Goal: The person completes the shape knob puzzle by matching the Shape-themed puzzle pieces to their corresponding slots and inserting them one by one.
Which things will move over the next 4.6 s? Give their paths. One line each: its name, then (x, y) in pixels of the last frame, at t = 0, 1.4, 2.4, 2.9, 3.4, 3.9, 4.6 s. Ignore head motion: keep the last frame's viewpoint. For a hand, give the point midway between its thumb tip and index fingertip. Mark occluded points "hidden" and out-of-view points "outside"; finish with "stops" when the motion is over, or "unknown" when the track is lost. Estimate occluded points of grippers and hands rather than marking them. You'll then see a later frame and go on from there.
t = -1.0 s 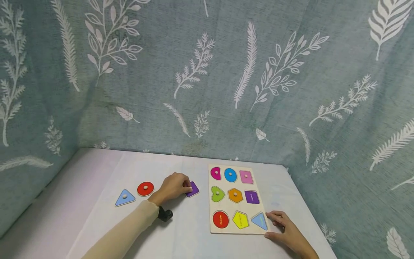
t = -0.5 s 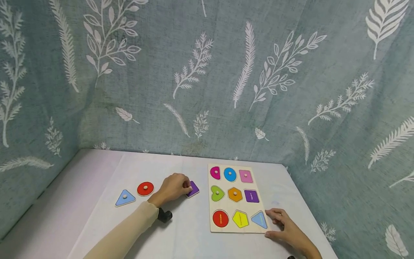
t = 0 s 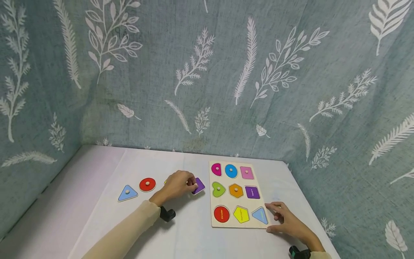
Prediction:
purple square puzzle piece: (197, 186) (222, 188) (239, 191) (246, 190) (249, 190) (253, 191) (254, 191)
left hand: (190, 186) (216, 189) (233, 191) (239, 190) (242, 189) (246, 190) (246, 191)

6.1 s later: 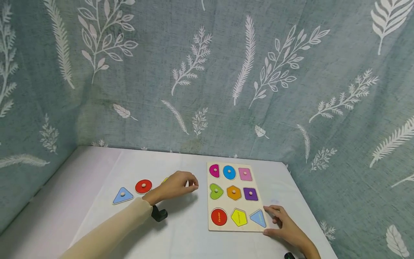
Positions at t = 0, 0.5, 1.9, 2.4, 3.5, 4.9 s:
red circle puzzle piece: (144, 186) (144, 186) (144, 186) (143, 186) (150, 184) (165, 190)
left hand: (193, 187) (165, 192) (137, 187) (139, 187) (144, 184) (159, 191)

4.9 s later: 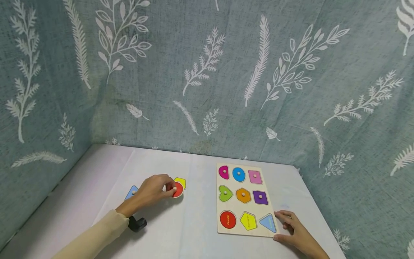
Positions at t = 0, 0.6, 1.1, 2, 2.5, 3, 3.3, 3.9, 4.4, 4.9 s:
red circle puzzle piece: (175, 190) (183, 192) (193, 196) (214, 204) (221, 210) (226, 214) (226, 216) (228, 218) stops
left hand: (169, 191) (177, 193) (187, 196) (209, 204) (216, 209) (221, 213) (221, 214) (223, 217) stops

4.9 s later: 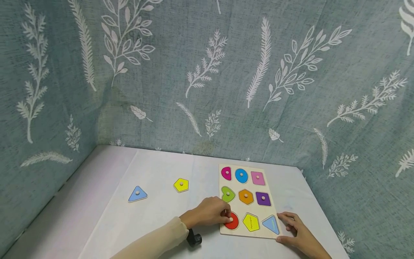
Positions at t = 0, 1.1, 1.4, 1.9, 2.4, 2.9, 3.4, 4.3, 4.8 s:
yellow pentagon puzzle piece: (181, 185) (181, 185) (181, 185) (181, 185) (182, 186) (182, 186) (183, 186) (190, 192) (200, 196)
left hand: (224, 219) (187, 188) (183, 183) (178, 182) (176, 184) (176, 185) (177, 185) (185, 189) (193, 193)

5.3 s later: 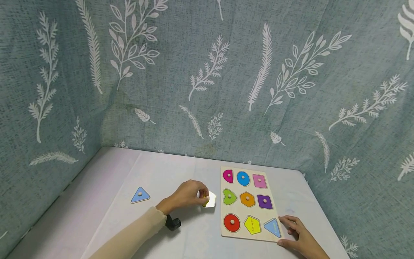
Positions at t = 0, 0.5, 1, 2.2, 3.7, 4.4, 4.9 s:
yellow pentagon puzzle piece: (208, 199) (219, 204) (229, 209) (250, 224) stops
left hand: (201, 198) (212, 202) (222, 208) (243, 220) (246, 221) stops

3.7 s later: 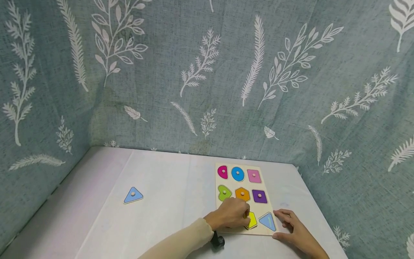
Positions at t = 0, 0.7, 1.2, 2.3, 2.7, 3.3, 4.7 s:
left hand: (241, 217) (242, 217) (241, 218) (221, 201) (197, 192) (160, 191) (121, 194)

